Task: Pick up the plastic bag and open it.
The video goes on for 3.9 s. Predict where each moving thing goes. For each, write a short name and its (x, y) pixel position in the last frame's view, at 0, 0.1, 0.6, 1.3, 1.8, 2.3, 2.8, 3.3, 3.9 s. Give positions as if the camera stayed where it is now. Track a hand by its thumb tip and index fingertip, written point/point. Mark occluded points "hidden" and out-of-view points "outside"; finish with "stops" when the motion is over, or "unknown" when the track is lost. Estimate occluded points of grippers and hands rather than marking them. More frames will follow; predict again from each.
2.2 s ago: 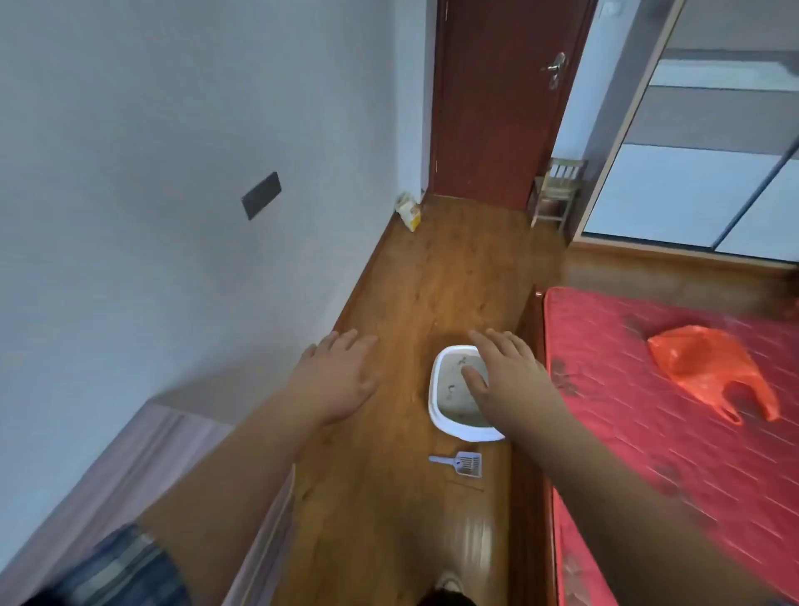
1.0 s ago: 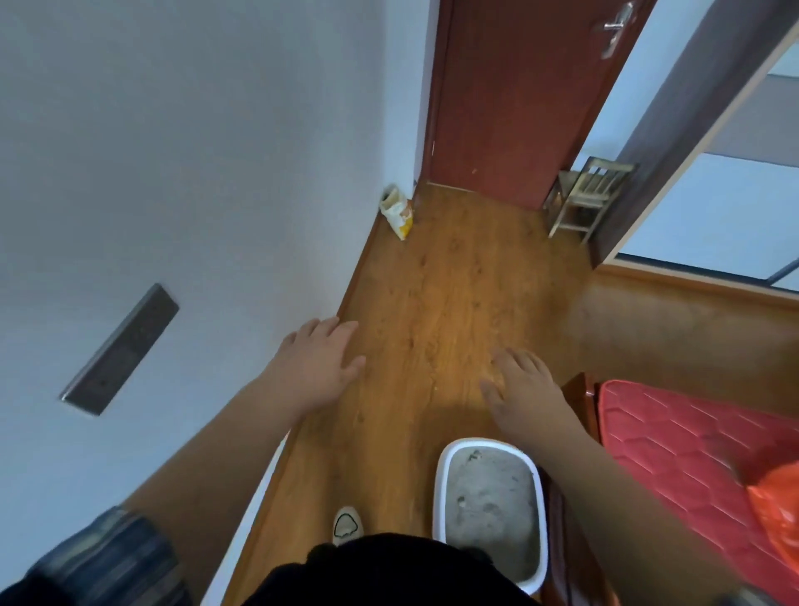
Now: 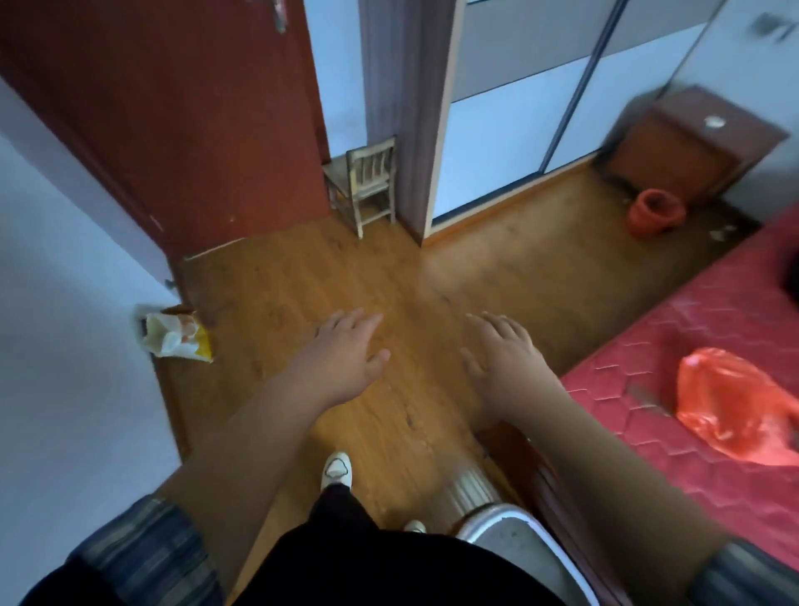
orange plastic bag: (739, 406) (739, 406) (739, 406) (739, 406) (739, 406) (739, 406) (734, 404) (637, 401) outside
left hand: (387, 349)/(378, 310) (407, 310)/(405, 277) (506, 191)/(515, 173) (632, 123)/(644, 116) (738, 145)/(761, 148) outside outside (767, 409)/(775, 401) outside
right hand: (461, 351)/(469, 313) (469, 315)/(480, 286) (560, 239)/(581, 233) (671, 144)/(694, 144) (763, 166)/(791, 177) outside outside (758, 434)/(756, 453) outside

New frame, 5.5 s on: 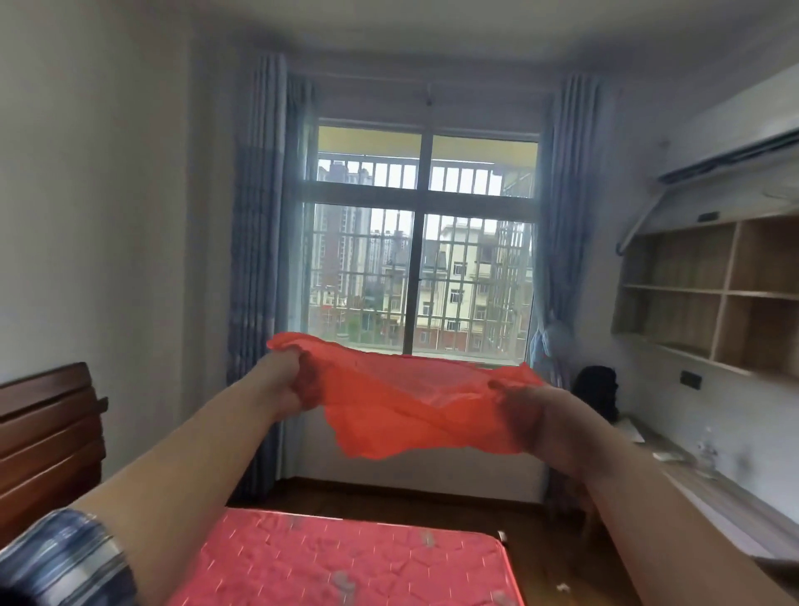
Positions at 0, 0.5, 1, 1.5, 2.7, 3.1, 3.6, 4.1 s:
orange plastic bag: (412, 402) (428, 443) (402, 420) (425, 446) (387, 439) (413, 446) (364, 471) (378, 600)
left hand: (312, 351)/(318, 359) (352, 395)/(366, 398) (300, 383)/(303, 393) (338, 422)/(346, 414) (271, 408)/(280, 408) (335, 413)/(348, 425) (242, 446)/(249, 450) (287, 541)/(299, 543)
right hand: (483, 395)/(475, 391) (513, 415)/(509, 408) (492, 416)/(481, 405) (546, 446)/(531, 438) (463, 441)/(480, 453) (531, 433)/(523, 447) (450, 450)/(437, 442) (456, 575)/(461, 601)

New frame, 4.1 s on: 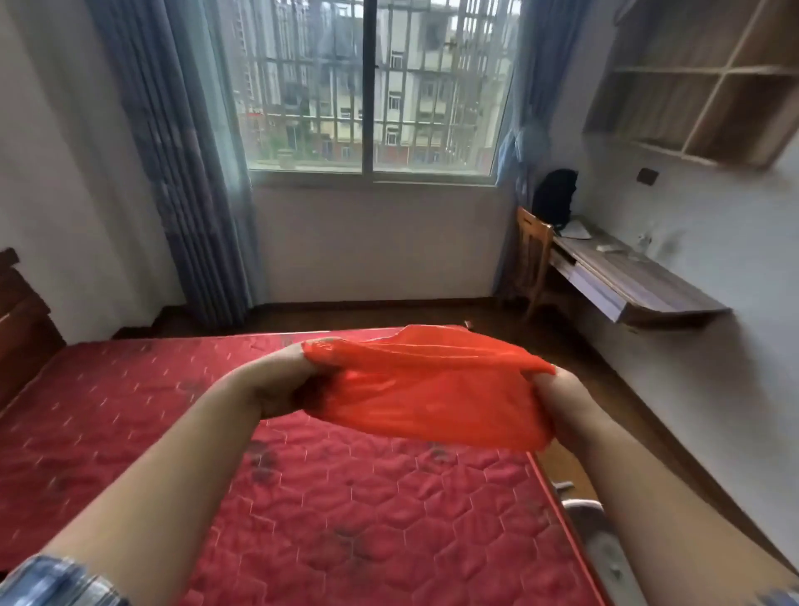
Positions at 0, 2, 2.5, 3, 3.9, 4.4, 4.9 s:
orange plastic bag: (431, 390) outside outside outside outside outside outside
left hand: (352, 362)/(361, 361) outside outside outside outside outside/(798, 392) outside

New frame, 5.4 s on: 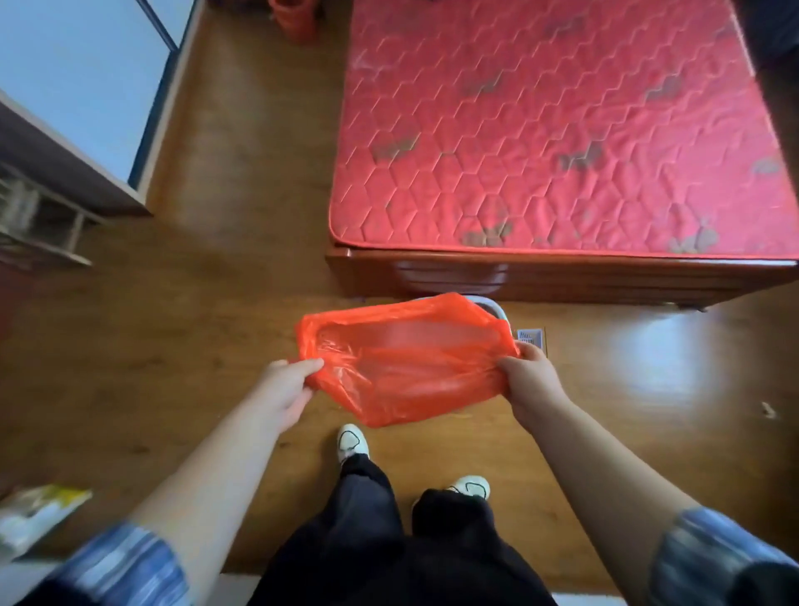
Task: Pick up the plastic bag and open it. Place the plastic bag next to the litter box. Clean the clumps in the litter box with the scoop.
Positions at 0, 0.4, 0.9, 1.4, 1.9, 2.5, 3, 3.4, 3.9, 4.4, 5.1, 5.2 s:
orange plastic bag: (408, 357) (377, 357) (350, 348) (349, 352) (349, 353) (353, 362) (352, 359) (351, 357) (337, 333) stops
left hand: (322, 367)/(316, 365) (310, 350)/(303, 351) (306, 356)/(285, 349) (317, 370)/(305, 370) (329, 360)/(332, 352) (335, 361)/(339, 358) (336, 378)/(333, 346) (338, 366)/(335, 346) (354, 340)/(354, 329) (437, 334)/(441, 324) (489, 358)/(494, 351) (487, 356)/(492, 348)
right hand: (500, 371)/(489, 353) (435, 346)/(434, 338) (388, 347)/(391, 335) (373, 346)/(378, 335) (357, 345)/(350, 342) (363, 353)/(357, 350) (370, 365)/(356, 340) (363, 353)/(354, 340) (379, 337)/(372, 325) (454, 338)/(455, 322) (526, 375)/(537, 372) (524, 372)/(536, 370)

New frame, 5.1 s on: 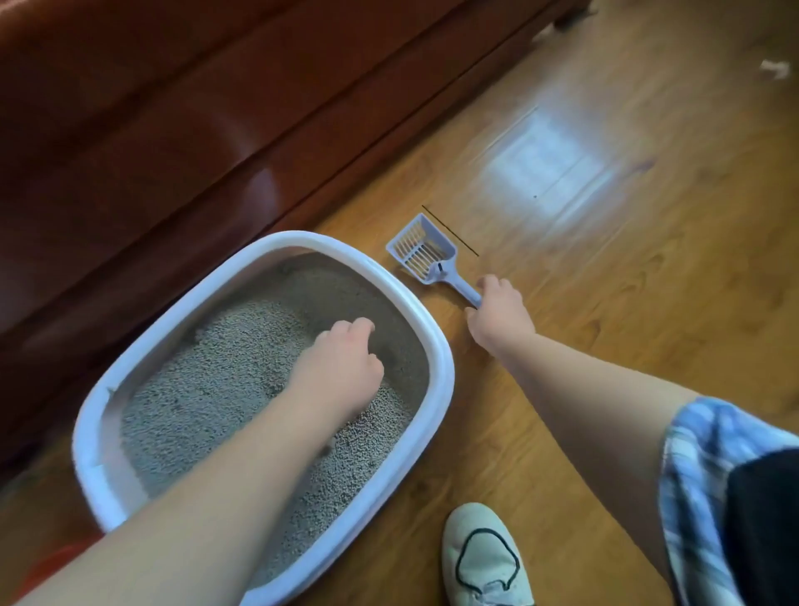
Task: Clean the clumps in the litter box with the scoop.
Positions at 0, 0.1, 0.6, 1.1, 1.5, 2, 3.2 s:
lavender slotted litter scoop: (433, 259) (432, 257) (424, 247) (289, 379) (185, 470) (215, 463) (168, 529)
left hand: (371, 350)/(369, 323) (361, 350)/(360, 322) (279, 380)/(283, 341) (155, 476)/(166, 439) (104, 544)/(109, 505) (143, 588)/(123, 534) (147, 585)/(122, 534)
right hand: (471, 308)/(481, 286) (461, 306)/(476, 284) (463, 288)/(467, 286) (369, 359)/(374, 355) (222, 425)/(275, 391) (245, 407)/(279, 387) (231, 477)/(262, 465)

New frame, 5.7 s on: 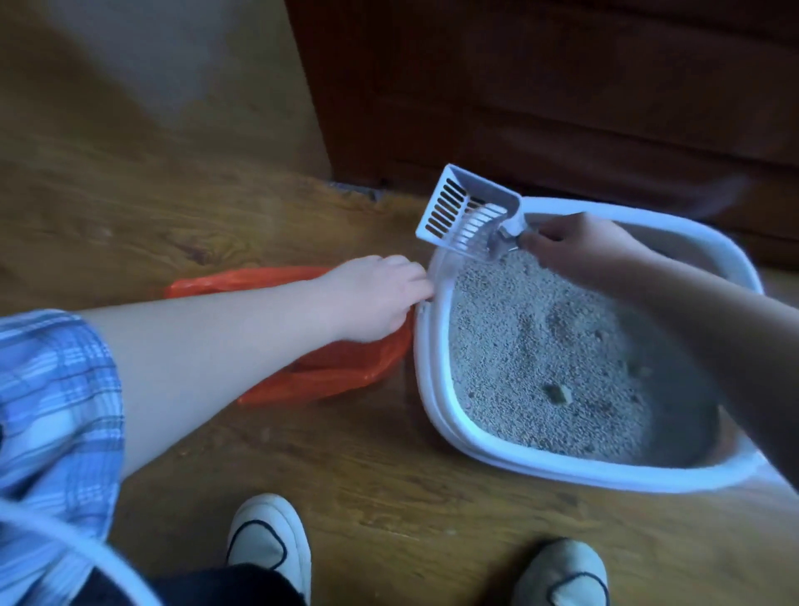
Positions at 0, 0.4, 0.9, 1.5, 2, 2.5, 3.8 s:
lavender slotted litter scoop: (477, 219) (623, 343) (622, 390) (595, 359) (621, 326) (605, 323) (344, 308)
gray litter clump: (559, 394) (559, 394) (559, 394) (571, 348) (606, 317) (586, 323) (335, 304)
left hand: (405, 302)/(428, 292) (478, 321)/(489, 317) (474, 335)/(497, 330) (496, 325)/(485, 326) (525, 312)/(511, 316) (516, 323)/(500, 323) (286, 232)/(293, 237)
right hand: (518, 236)/(536, 263) (656, 351)/(691, 364) (647, 382)/(676, 396) (631, 371)/(664, 394) (658, 343)/(689, 378) (640, 344)/(679, 376) (393, 305)/(396, 305)

